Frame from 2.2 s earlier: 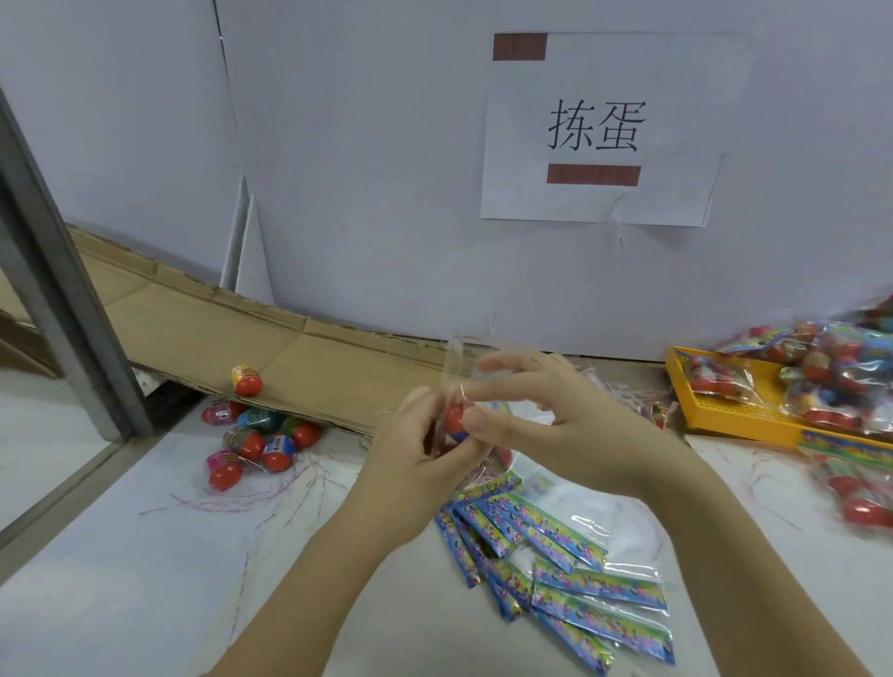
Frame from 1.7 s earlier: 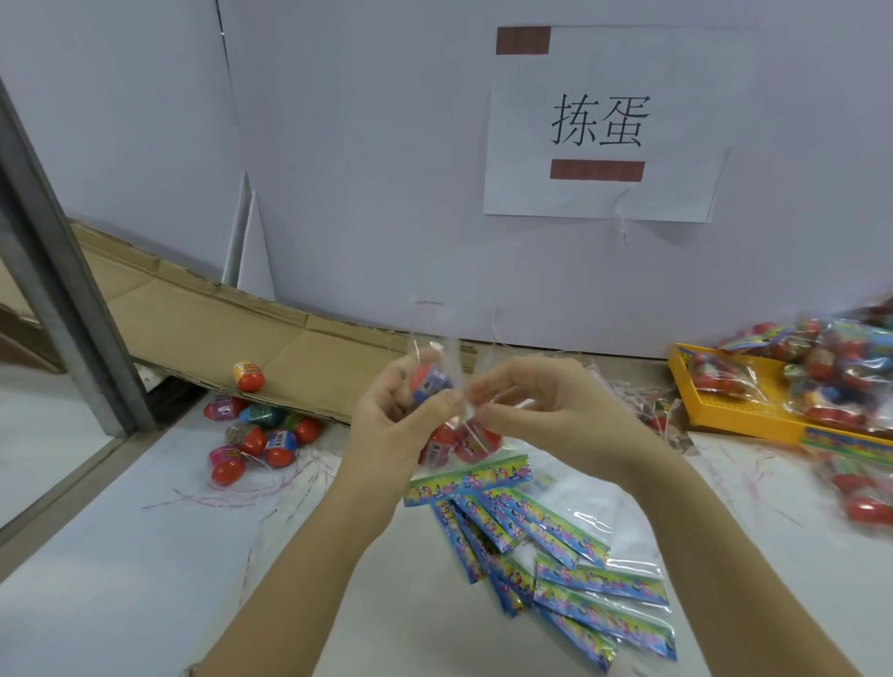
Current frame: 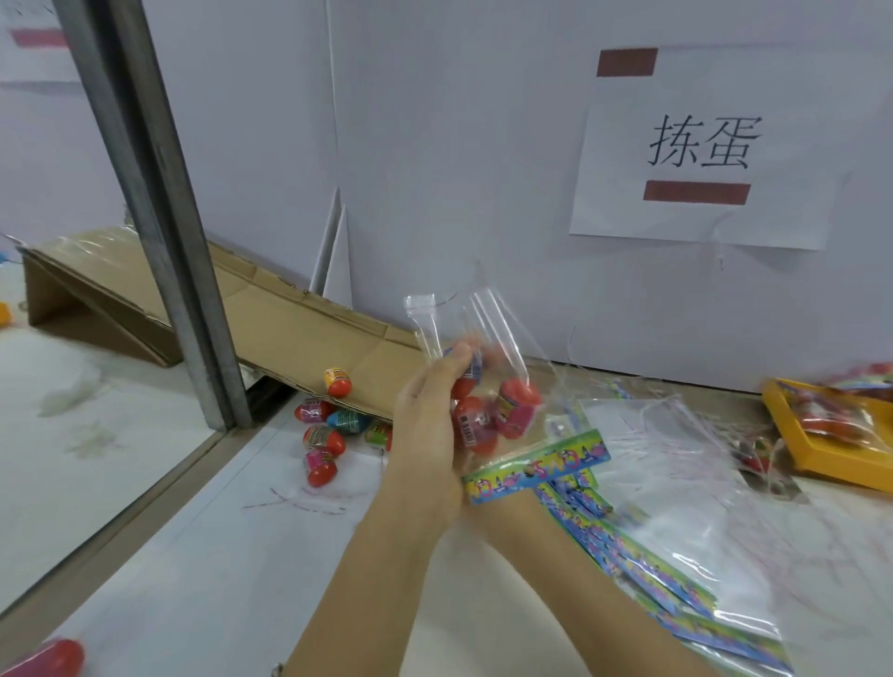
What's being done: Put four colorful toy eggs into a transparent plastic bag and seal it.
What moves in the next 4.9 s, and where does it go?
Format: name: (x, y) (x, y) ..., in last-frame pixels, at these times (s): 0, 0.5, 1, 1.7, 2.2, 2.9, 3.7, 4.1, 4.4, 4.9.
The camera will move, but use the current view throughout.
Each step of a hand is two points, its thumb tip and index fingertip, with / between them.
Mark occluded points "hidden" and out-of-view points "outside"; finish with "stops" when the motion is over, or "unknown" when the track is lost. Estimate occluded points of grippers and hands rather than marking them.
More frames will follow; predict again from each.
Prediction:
transparent plastic bag with colorful header: hidden (554, 425) (579, 430) (537, 425) (529, 413) (547, 417) (558, 428) (561, 429) (563, 427) (575, 441)
red toy egg with blue label: hidden (527, 406) (539, 424) (502, 415) (498, 408) (516, 419) (531, 425) (532, 430) (532, 429) (544, 435)
red toy egg with blue label: hidden (675, 317) (622, 380) (637, 460) (637, 442) stops
red toy egg with blue label: hidden (608, 435) (608, 435) (608, 435) (608, 435) (649, 349) (595, 385) (612, 345) (616, 341) (637, 348)
red toy egg with pink label: hidden (562, 460) (549, 460) (532, 459) (526, 448) (543, 460) (559, 463) (565, 463) (565, 462) (578, 479)

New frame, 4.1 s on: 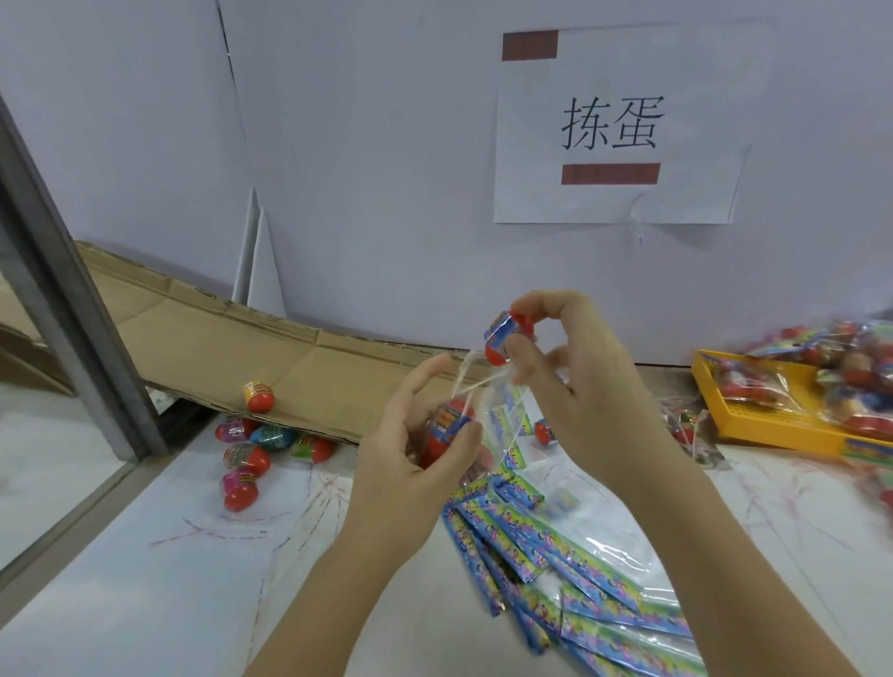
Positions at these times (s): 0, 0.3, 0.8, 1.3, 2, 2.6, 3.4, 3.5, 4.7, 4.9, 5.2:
transparent plastic bag with colorful header: (472, 426) (474, 424) (478, 439) (483, 443) (482, 443) (475, 456) (484, 446) (483, 445) (489, 419) (489, 412) (496, 426)
red toy egg with blue label: (442, 430) (442, 429) (447, 436) (479, 439) (456, 441) (439, 443) (466, 424) (466, 426) (448, 439) (448, 437) (457, 443)
red toy egg with blue label: (508, 336) (509, 333) (530, 338) (509, 377) (479, 394) (466, 413) (507, 403) (504, 409) (466, 398) (473, 399) (487, 405)
red toy egg with pink label: (477, 461) (477, 460) (482, 478) (482, 477) (478, 471) (496, 479) (493, 477) (491, 476) (497, 454) (498, 454) (502, 462)
left hand: (471, 424)/(451, 360) (468, 425)/(448, 362) (475, 418)/(437, 345) (455, 414)/(493, 375) (449, 394)/(472, 384) (497, 465)/(456, 356) (510, 445)/(492, 389) (508, 447)/(486, 390) (495, 425)/(493, 403) (501, 435)/(493, 399) (512, 443)/(499, 412)
right hand: (504, 335)/(510, 318) (509, 329)/(516, 308) (528, 336)/(537, 306) (499, 377)/(495, 354) (452, 418)/(498, 290) (457, 428)/(457, 339) (482, 366)/(485, 317) (478, 393)/(483, 324) (488, 382)/(536, 270) (496, 391)/(506, 319) (502, 415)/(483, 401)

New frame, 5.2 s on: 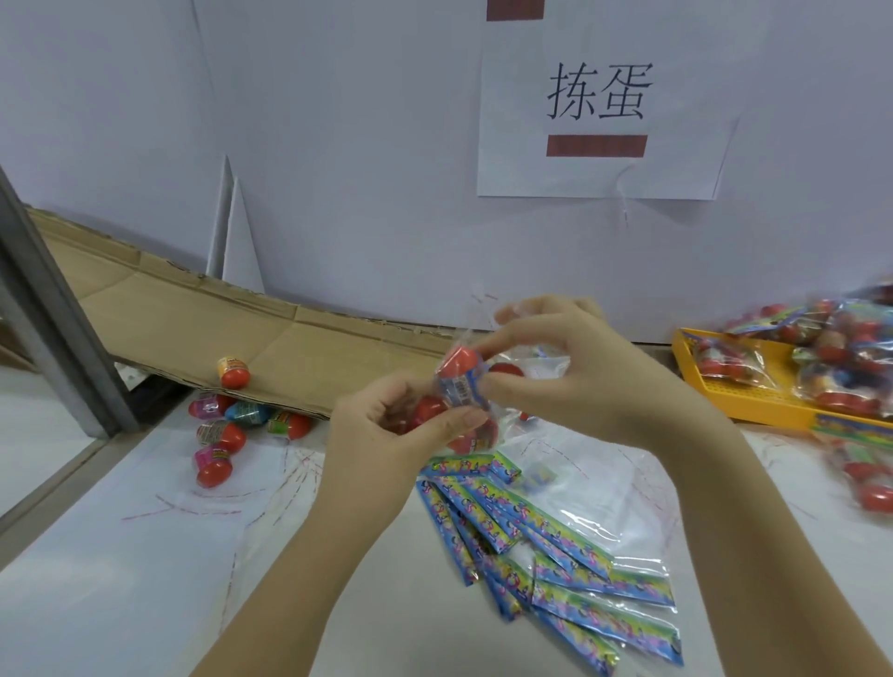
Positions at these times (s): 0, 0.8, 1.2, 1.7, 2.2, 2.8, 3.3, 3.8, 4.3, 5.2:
transparent plastic bag with colorful header: (467, 398) (488, 413) (481, 405) (458, 402) (461, 403) (483, 418) (474, 408) (468, 408) (464, 399) (459, 401)
red toy egg with blue label: (428, 415) (509, 414) (507, 401) (479, 405) (482, 406) (483, 414) (473, 425) (464, 413) (477, 404) (474, 417)
red toy egg with blue label: (460, 377) (493, 349) (492, 341) (444, 368) (467, 338) (476, 346) (455, 347) (461, 342) (481, 345) (438, 380)
red toy egg with pink label: hidden (430, 419) (429, 415) (423, 422) (418, 427) (452, 444) (442, 430) (432, 415) (422, 401) hidden
red toy egg with pink label: (473, 434) (479, 453) (479, 448) (469, 441) (472, 449) (495, 454) (486, 446) (477, 439) (460, 438) (452, 449)
left hand: (483, 415)/(472, 384) (492, 422)/(475, 382) (481, 402)/(475, 364) (476, 393)/(469, 364) (470, 391)/(422, 314) (445, 382)/(464, 386) (446, 393)/(458, 377) (460, 393)/(450, 372) (456, 402)/(461, 379) (456, 398)/(465, 372)
right hand: (474, 387)/(455, 372) (504, 351)/(453, 315) (500, 339)/(494, 309) (458, 364)/(453, 353) (474, 338)/(475, 326) (479, 336)/(485, 333) (460, 337)/(469, 340) (468, 331)/(471, 333) (489, 340)/(489, 338) (491, 308)/(456, 357)

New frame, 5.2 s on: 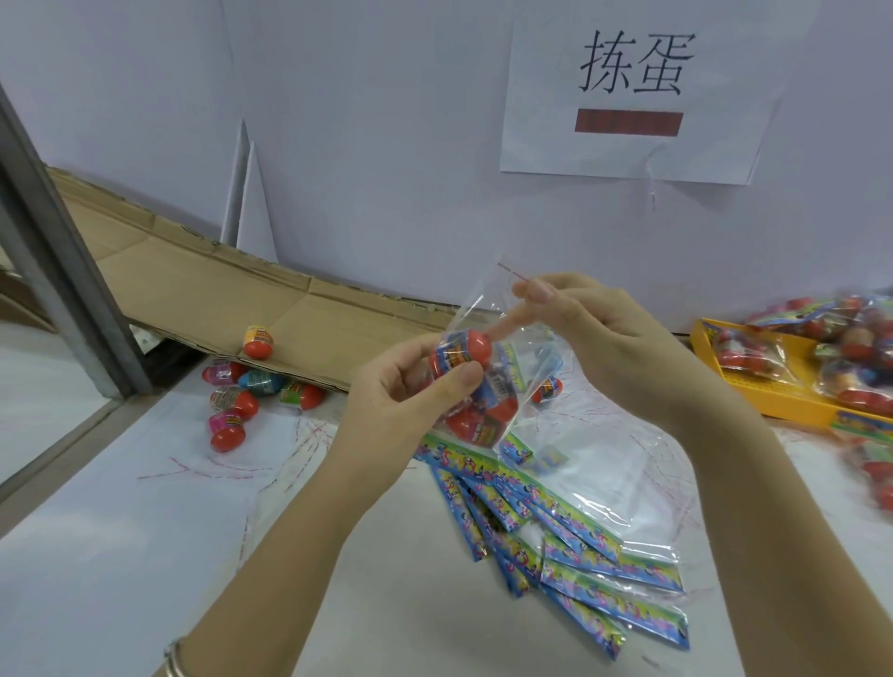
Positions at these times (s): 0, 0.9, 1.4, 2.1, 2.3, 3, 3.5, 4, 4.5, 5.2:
transparent plastic bag with colorful header: (481, 377) (473, 381) (467, 343) (459, 378) (450, 400) (466, 428) (435, 406) (408, 411) (421, 416) (400, 395)
red toy egg with blue label: (495, 394) (495, 404) (483, 336) (469, 358) (465, 388) (471, 403) (450, 396) (425, 415) (438, 420) (416, 393)
red toy egg with blue label: (460, 355) (471, 360) (440, 323) (419, 352) (425, 371) (417, 370) (412, 369) (395, 387) (407, 389) (377, 370)
red toy egg with pink label: hidden hidden (453, 382) (435, 406) (426, 427) (450, 458) (400, 429) (378, 435) (387, 439) (369, 421)
red toy egg with pink label: (472, 424) (470, 432) (506, 372) (487, 395) (471, 429) (479, 463) (451, 437) (416, 450) (429, 457) (414, 431)
left hand: (478, 373)/(488, 348) (482, 375)/(480, 345) (429, 333)/(456, 319) (393, 321)/(413, 314) (410, 329)/(399, 297) (463, 354)/(459, 300) (399, 323)/(396, 286) (389, 342)/(394, 311) (402, 344)/(410, 317) (368, 324)/(368, 296)
right hand: (520, 282)/(480, 332) (502, 386)/(498, 376) (498, 325)/(485, 315) (493, 302)/(496, 327) (488, 300)/(508, 270) (495, 313)/(490, 325) (591, 305)/(590, 310) (548, 369)/(543, 363) (524, 355)/(529, 353) (586, 354)/(560, 353)

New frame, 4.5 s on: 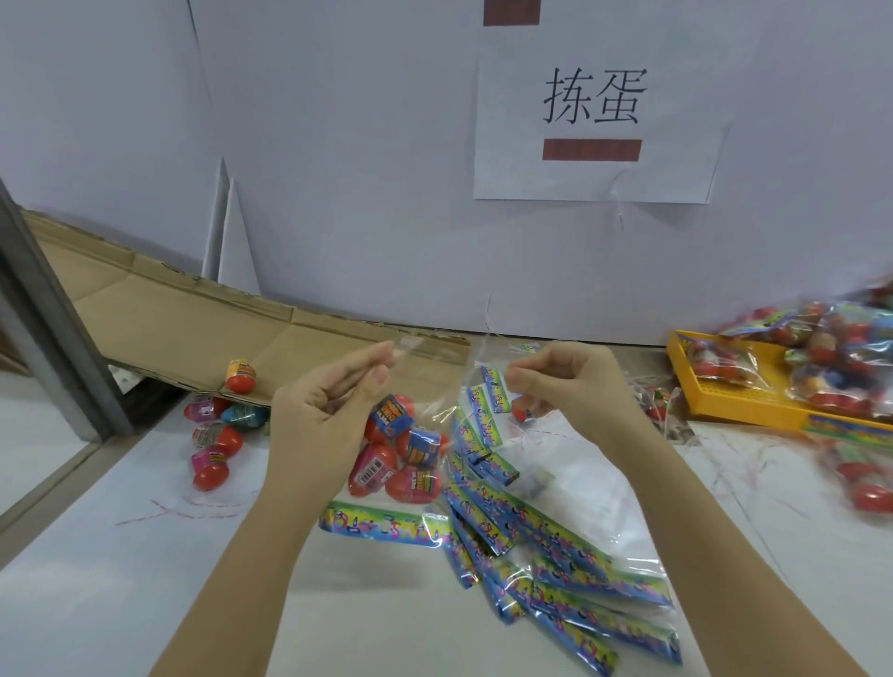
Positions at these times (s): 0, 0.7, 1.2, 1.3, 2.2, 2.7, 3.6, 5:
transparent plastic bag with colorful header: (405, 444) (383, 424) (390, 427) (392, 427) (427, 441) (450, 418) (506, 451) (522, 508)
red toy egg with blue label: (421, 447) (399, 421) (408, 425) (409, 428) (444, 439) (466, 410) (524, 439) (544, 493)
red toy egg with blue label: (389, 417) (360, 400) (372, 403) (373, 405) (406, 414) (421, 400) (484, 417) (503, 460)
red toy egg with pink label: (371, 469) (353, 452) (362, 456) (365, 458) (396, 469) (426, 449) (478, 467) (491, 520)
red toy egg with pink label: (414, 484) (399, 458) (407, 462) (408, 466) (443, 480) (477, 451) (525, 480) (541, 540)
left hand: (384, 373)/(389, 346) (349, 355)/(347, 327) (361, 357)/(360, 329) (364, 360)/(365, 330) (398, 366)/(397, 339) (399, 359)/(403, 339) (459, 391)/(462, 382) (488, 433)/(502, 409)
right hand: (504, 376)/(509, 374) (566, 372)/(540, 372) (622, 350)/(617, 354) (633, 389)/(647, 390) (710, 292)/(650, 257) (463, 367)/(466, 367) (546, 421)/(546, 417) (556, 472)/(556, 442)

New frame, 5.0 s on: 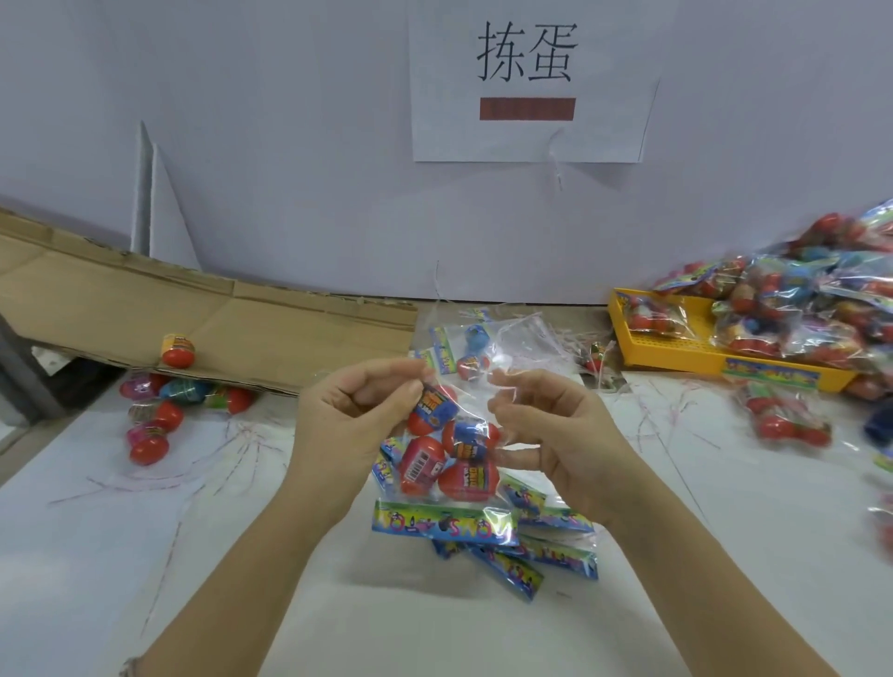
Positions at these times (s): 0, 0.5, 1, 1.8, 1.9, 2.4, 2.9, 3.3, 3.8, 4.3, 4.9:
transparent plastic bag with colorful header: (449, 454) (463, 465) (462, 461) (472, 438) (473, 438) (476, 440) (469, 425) (473, 397) (466, 393) (463, 404) (511, 392)
red toy egg with blue label: (470, 438) (482, 437) (484, 441) (489, 425) (490, 425) (498, 427) (494, 414) (496, 396) (489, 393) (484, 376) (525, 370)
red toy egg with blue label: (431, 410) (441, 416) (442, 416) (453, 406) (453, 406) (457, 411) (447, 400) (454, 382) (450, 384) (442, 367) (486, 352)
red toy egg with pink label: (420, 466) (432, 469) (429, 474) (434, 459) (434, 460) hidden hidden hidden hidden (434, 413) (484, 397)
red toy egg with pink label: (467, 480) (485, 482) (483, 483) (488, 455) (489, 457) (499, 459) (493, 444) (490, 437) (486, 429) (482, 421) (530, 405)
left hand: (416, 386)/(428, 362) (431, 388)/(436, 402) (395, 432)/(408, 441) (468, 428)/(442, 362) (455, 431)/(457, 373) (473, 453)/(478, 378) (469, 442)/(462, 360) (436, 358)/(433, 376) (418, 363)/(437, 381) (431, 375)/(448, 373) (340, 342)/(358, 363)
right hand: (484, 420)/(481, 391) (508, 414)/(512, 409) (511, 420)/(542, 428) (519, 406)/(546, 418) (520, 406)/(548, 416) (533, 399)/(554, 410) (515, 404)/(508, 343) (518, 401)/(507, 372) (509, 395)/(504, 375) (519, 381)/(503, 364) (554, 357)/(548, 353)

